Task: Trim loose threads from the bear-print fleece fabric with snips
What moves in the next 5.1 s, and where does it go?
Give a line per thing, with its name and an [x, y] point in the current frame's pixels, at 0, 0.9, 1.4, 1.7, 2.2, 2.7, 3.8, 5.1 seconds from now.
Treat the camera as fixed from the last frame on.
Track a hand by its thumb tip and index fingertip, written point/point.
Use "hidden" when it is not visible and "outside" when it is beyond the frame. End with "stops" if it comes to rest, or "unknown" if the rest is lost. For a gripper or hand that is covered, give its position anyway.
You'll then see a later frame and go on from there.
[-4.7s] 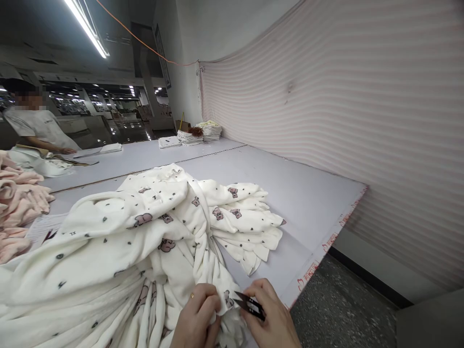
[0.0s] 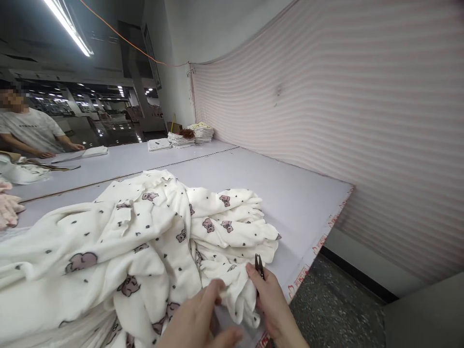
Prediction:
black thread snips: [260, 269] [260, 288] [245, 304] [244, 306] [245, 308] [243, 306] [235, 303] [239, 277]
left hand: [229, 324]/[228, 290] [220, 294]/[219, 301] [212, 303]/[217, 313] [212, 304]/[215, 314] [212, 304]/[217, 313] [222, 290]/[216, 295] [228, 297]/[229, 300] [213, 280]/[216, 281]
right hand: [245, 262]/[240, 264] [246, 279]/[246, 281] [235, 303]/[229, 293] [233, 304]/[228, 302] [235, 309]/[228, 301] [228, 299]/[229, 289] [228, 302]/[222, 296] [231, 274]/[230, 275]

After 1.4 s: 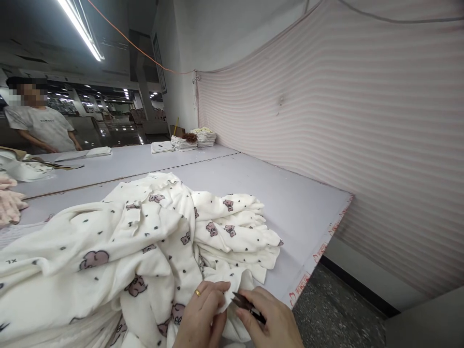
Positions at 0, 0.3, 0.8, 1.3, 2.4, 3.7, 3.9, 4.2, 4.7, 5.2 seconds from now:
black thread snips: [249, 307] [248, 309] [249, 311] [248, 308] [239, 306] [242, 281] [241, 285] [242, 283] [234, 280] [236, 288]
left hand: [217, 305]/[222, 315] [216, 306]/[221, 315] [217, 306]/[222, 315] [227, 292]/[220, 297] [232, 300]/[233, 303] [216, 282]/[219, 284] [215, 279]/[218, 280] [218, 277]/[220, 279] [222, 280]/[223, 278] [221, 277]/[223, 282]
right hand: [239, 306]/[233, 296] [238, 307]/[232, 304] [239, 312]/[232, 304] [233, 301]/[233, 291] [232, 305]/[225, 299] [235, 277]/[233, 279] [231, 281]/[229, 279] [229, 283]/[229, 277] [224, 272]/[223, 281] [228, 286]/[224, 281]

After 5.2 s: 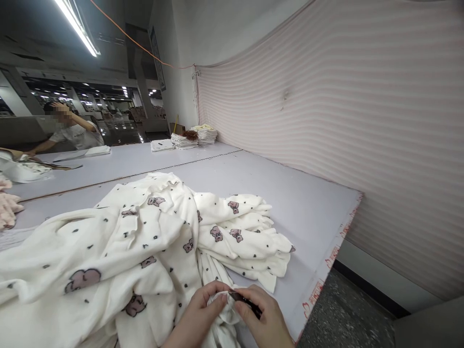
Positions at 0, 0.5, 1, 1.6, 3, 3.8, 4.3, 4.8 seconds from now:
black thread snips: [246, 304] [244, 298] [253, 303] [282, 269] [281, 307] [267, 290] [266, 297] [293, 274]
white bear-print fleece fabric: [149, 269] [149, 267] [152, 266] [161, 250] [169, 252] [165, 251] [164, 250] [167, 247]
left hand: [229, 292]/[231, 296] [231, 291]/[230, 299] [235, 291]/[235, 298] [252, 259]/[252, 243] [242, 298]/[245, 297] [248, 288]/[248, 295] [248, 296]/[250, 301] [259, 294]/[260, 261]
right hand: [237, 301]/[232, 294] [238, 296]/[235, 293] [242, 298]/[237, 292] [271, 260]/[268, 262] [268, 291]/[265, 299] [255, 284]/[254, 289] [257, 291]/[253, 297] [282, 265]/[273, 266]

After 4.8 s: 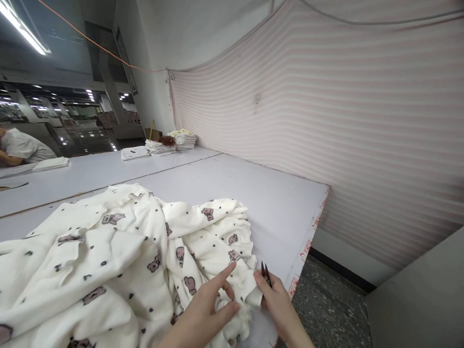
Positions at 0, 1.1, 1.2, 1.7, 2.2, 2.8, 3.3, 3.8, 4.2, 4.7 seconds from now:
black thread snips: [266, 276] [258, 294] [255, 301] [242, 301] [232, 310] [242, 305] [268, 294] [252, 290] [240, 295] [239, 278]
white bear-print fleece fabric: [125, 273] [115, 281] [113, 283] [109, 283] [109, 284] [111, 284] [118, 277] [122, 275] stops
left hand: [231, 306]/[233, 269] [226, 334]/[222, 301] [220, 318]/[220, 303] [218, 304]/[223, 314] [215, 298]/[218, 300] [218, 303]/[222, 297] [212, 326]/[219, 326] [222, 317]/[225, 295] [216, 295]/[219, 299] [216, 285]/[215, 293]
right hand: [255, 268]/[248, 271] [245, 286]/[244, 296] [237, 294]/[234, 301] [229, 293]/[228, 304] [223, 308]/[221, 295] [229, 303]/[226, 299] [251, 294]/[247, 279] [243, 281]/[242, 285] [233, 293]/[230, 289] [234, 275]/[233, 277]

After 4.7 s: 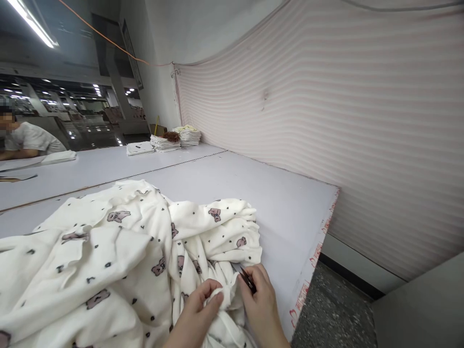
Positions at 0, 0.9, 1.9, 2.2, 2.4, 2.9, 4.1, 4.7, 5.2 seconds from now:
black thread snips: [249, 282] [241, 305] [262, 260] [262, 271] [263, 273] [253, 298] [246, 288] [247, 300] [264, 261]
right hand: [243, 278]/[241, 281] [230, 304]/[226, 298] [256, 256]/[256, 258] [256, 260]/[248, 273] [250, 265]/[248, 274] [243, 298]/[237, 293] [235, 285]/[235, 289] [236, 300]/[231, 295] [255, 265]/[253, 250]

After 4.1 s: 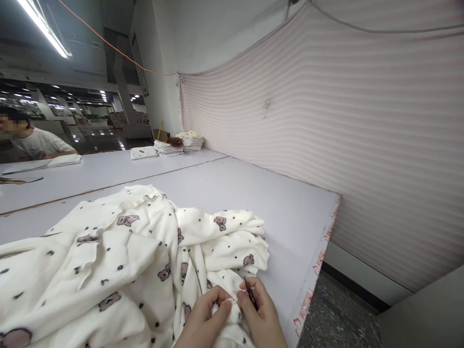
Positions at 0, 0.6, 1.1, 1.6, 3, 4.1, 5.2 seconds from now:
black thread snips: [251, 295] [251, 306] [267, 268] [276, 275] [259, 319] [256, 312] [255, 320]
left hand: [233, 296]/[228, 309] [234, 296]/[230, 309] [236, 327]/[238, 328] [235, 321]/[233, 294] [232, 308]/[234, 319] [239, 312]/[238, 321] [239, 318]/[235, 328]
right hand: [240, 291]/[239, 295] [241, 307]/[235, 302] [259, 272]/[257, 257] [267, 264]/[261, 276] [245, 320]/[238, 305] [244, 300]/[243, 309] [244, 314]/[237, 313]

